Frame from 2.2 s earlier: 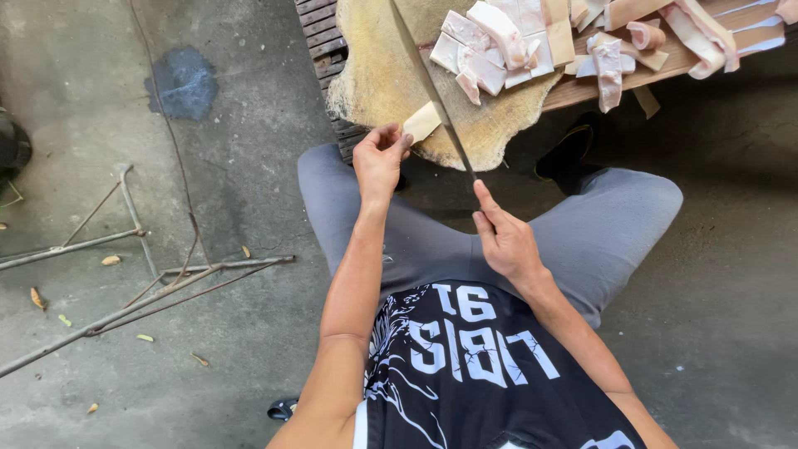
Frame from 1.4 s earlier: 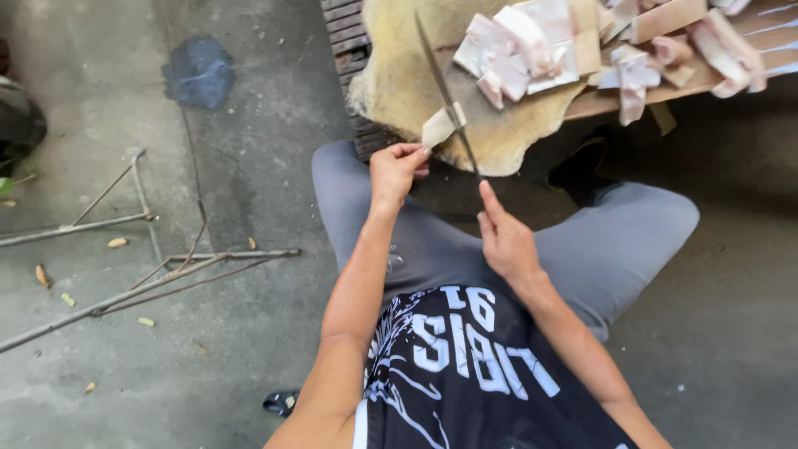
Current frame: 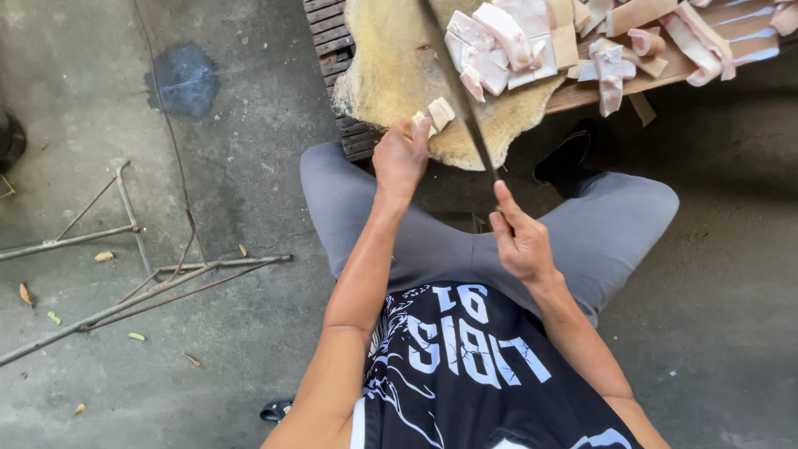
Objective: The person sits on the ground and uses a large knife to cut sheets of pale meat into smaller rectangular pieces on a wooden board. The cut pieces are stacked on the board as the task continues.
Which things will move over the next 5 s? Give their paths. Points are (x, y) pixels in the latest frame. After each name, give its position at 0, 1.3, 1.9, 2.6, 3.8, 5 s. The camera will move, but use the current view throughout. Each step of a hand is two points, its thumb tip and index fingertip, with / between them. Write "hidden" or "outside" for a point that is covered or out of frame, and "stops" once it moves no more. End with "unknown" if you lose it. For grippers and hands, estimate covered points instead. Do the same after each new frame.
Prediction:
large machete knife: (459, 90) outside (669, 50) (657, 85) (559, 98) (605, 125)
bunch of cut pork skin pieces: (505, 47) (505, 47) (532, 66) (512, 71) hidden hidden
left hand: (428, 124)/(411, 127) outside (460, 99)/(579, 77) (488, 82)/(494, 57) outside unknown
right hand: (495, 218)/(501, 184) (685, 198)/(736, 171) (611, 192)/(647, 159) (606, 206)/(637, 174) (552, 205)/(580, 163) (586, 217)/(603, 182)

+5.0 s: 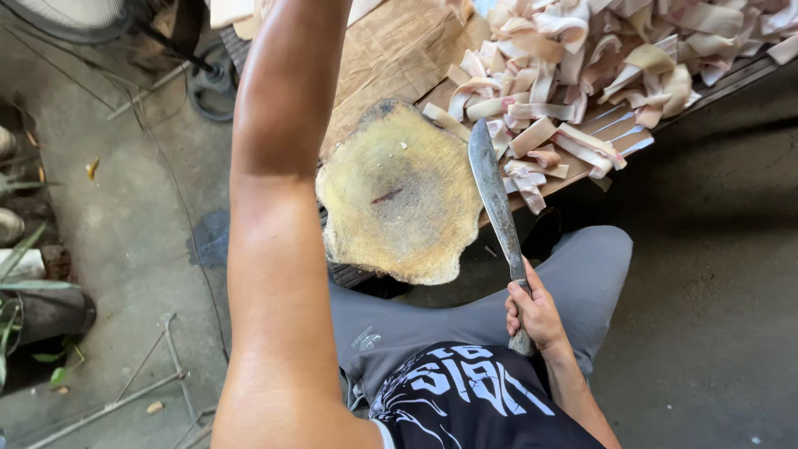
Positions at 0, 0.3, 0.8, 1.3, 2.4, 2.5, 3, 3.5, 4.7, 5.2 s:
large machete knife: (499, 215) (510, 203) (515, 173) (546, 175) (579, 172) (573, 175) (474, 200) (462, 200) (437, 156) (418, 166)
sheet of pork skin: hidden (422, 54) (487, 75) (435, 176) (474, 87) (361, 123) (393, 193) (402, 176) (404, 176) (405, 188)
right hand: (511, 288)/(519, 255) (520, 278)/(529, 245) (539, 256)/(542, 225) (560, 268)/(570, 233) (563, 278)/(564, 256) (562, 281)/(563, 257) (498, 285)/(503, 253) (495, 276)/(499, 244) (488, 232)/(483, 199) (467, 228)/(458, 201)

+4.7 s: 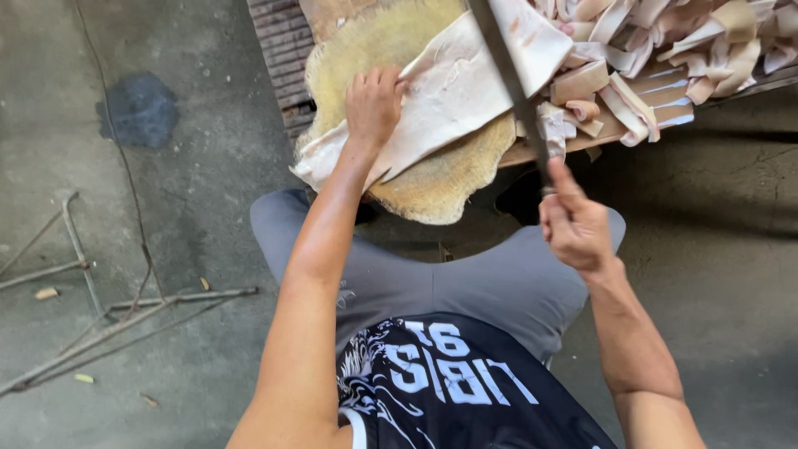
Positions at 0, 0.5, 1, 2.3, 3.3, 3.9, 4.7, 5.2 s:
large machete knife: (517, 87) (468, 89) (482, 105) (508, 100) (458, 130) (586, 189) (510, 120) (420, 128)
sheet of pork skin: (443, 97) (440, 113) (407, 157) (412, 93) (436, 142) (427, 147) (380, 158) (397, 147)
rectangular slab of pork skin: hidden hidden hidden hidden hidden hidden (525, 103) (498, 106)
left hand: (406, 84)/(397, 74) (397, 98)/(394, 83) (407, 155)/(406, 143) (337, 85)/(346, 53) (365, 186)/(349, 162) (359, 189)/(347, 166) (350, 152)/(348, 139) (364, 155)/(357, 137)
right hand: (548, 199)/(559, 159) (504, 180)/(505, 146) (513, 205)/(519, 171) (529, 205)/(535, 175) (487, 242)/(499, 210) (517, 289)/(547, 272) (522, 196)/(534, 160) (463, 233)/(463, 202)

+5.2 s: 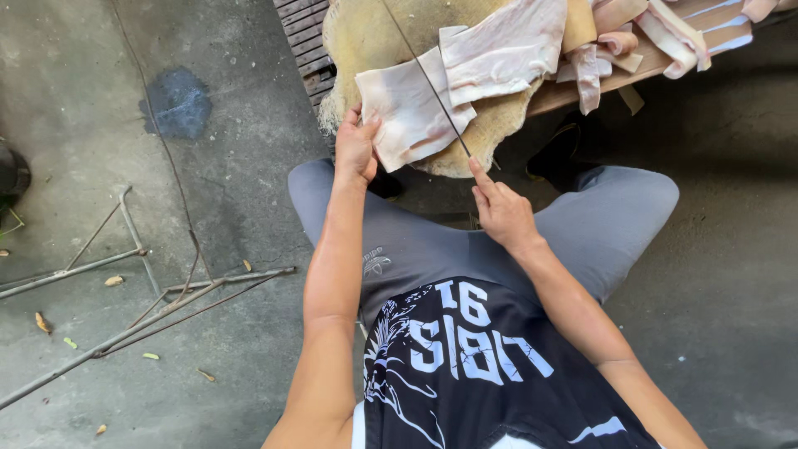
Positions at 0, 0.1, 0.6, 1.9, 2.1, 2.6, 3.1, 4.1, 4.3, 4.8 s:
large machete knife: (430, 81) (444, 91) (435, 104) (424, 84) (452, 84) (542, 90) (459, 117) (457, 103) (466, 84) (446, 111)
sheet of pork skin: (411, 110) (418, 114) (406, 115) (410, 112) (419, 109) (434, 79) (410, 96) (407, 112) (392, 108) (377, 109)
left hand: (378, 118)/(371, 101) (376, 122)/(369, 103) (370, 130)/(361, 110) (387, 128)/(375, 103) (395, 107)/(393, 98) (394, 117)/(407, 108) (394, 107)/(371, 88) (377, 116)/(365, 98) (368, 118)/(354, 102) (358, 110)/(343, 94)
right hand: (477, 192)/(476, 158) (477, 193)/(478, 156) (480, 202)/(479, 176) (467, 188)/(470, 153) (485, 187)/(491, 151) (541, 209)/(559, 167) (510, 227)/(511, 192) (493, 197)/(495, 161) (498, 193)/(504, 155) (485, 213)/(486, 180)

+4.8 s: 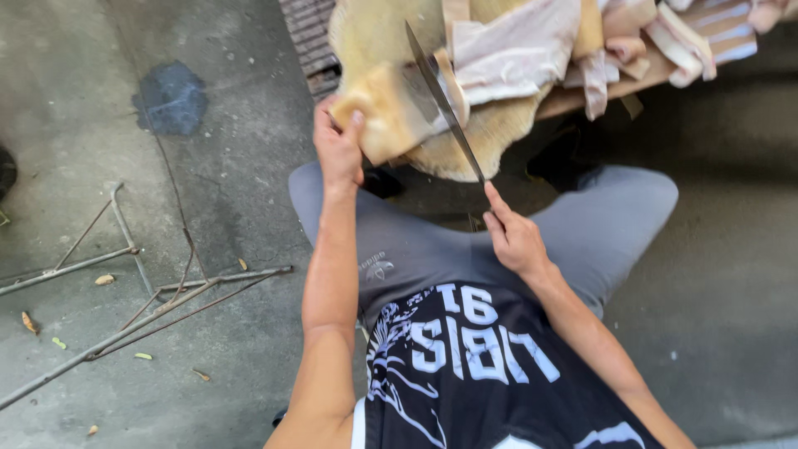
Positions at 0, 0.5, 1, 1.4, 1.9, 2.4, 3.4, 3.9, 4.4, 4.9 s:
large machete knife: (449, 115) (521, 95) (549, 111) (455, 122) (462, 129) (442, 117) (594, 94) (607, 88) (517, 76) (526, 77)
sheet of pork skin: (380, 115) (385, 57) (380, 45) (380, 45) (380, 45) (380, 45) (380, 45) (380, 45) (391, 32) (437, 131)
narrow strip of pork skin: (453, 87) (453, 87) (470, 65) (424, 134) (417, 130) (409, 139) (467, 109) hidden hidden hidden
left hand: (360, 114)/(345, 98) (358, 54)/(335, 25) (482, 87)/(460, 82) (412, 150)/(406, 131) (390, 145)/(391, 144) (383, 151)/(384, 148) (465, 118)/(464, 104) outside (361, 26)/(347, 18) (405, 162)/(417, 157)
right hand: (487, 217)/(489, 184) (538, 204)/(553, 161) (549, 220)/(571, 181) (511, 238)/(514, 204) (508, 245)/(516, 217) (503, 238)/(502, 206) (567, 223)/(595, 189) (572, 222)/(600, 186) (534, 179)/(543, 143) (538, 188)/(548, 150)

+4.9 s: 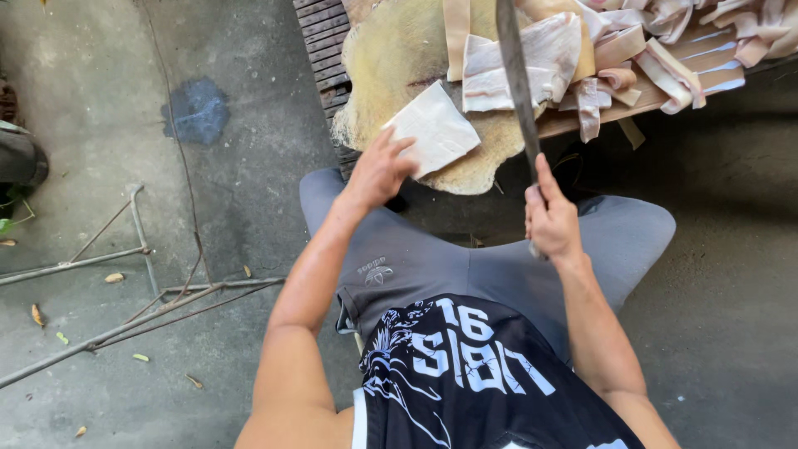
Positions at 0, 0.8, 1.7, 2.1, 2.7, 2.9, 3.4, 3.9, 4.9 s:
large machete knife: (519, 87) (503, 104) (429, 113) (472, 102) (591, 88) (631, 94) (505, 129) (503, 112) (480, 80)
sheet of pork skin: (431, 128) (417, 120) (413, 132) (456, 108) (456, 108) (456, 108) (456, 108) (517, 58) (548, 24)
rectangular slab of pork skin: (524, 65) (524, 65) (524, 65) (524, 65) (524, 65) (535, 41) outside (419, 98) (453, 113)
flat tan strip of pork skin: (456, 35) (456, 35) (456, 35) (456, 35) (456, 35) (456, 35) (469, 21) (482, 6) hidden
left hand: (403, 162)/(414, 157) (388, 130)/(369, 115) (388, 137)/(382, 128) (362, 142)/(357, 139) (469, 74)/(457, 28) (504, 75)/(493, 24) outside (367, 97)/(366, 66) (400, 125)/(400, 122)
right hand: (528, 193)/(539, 156) (501, 219)/(511, 198) (475, 212)/(475, 178) (480, 222)/(486, 199) (565, 210)/(597, 171) (588, 214)/(622, 180) (528, 244)/(537, 208) (525, 175)/(526, 144) (508, 185)/(514, 149)

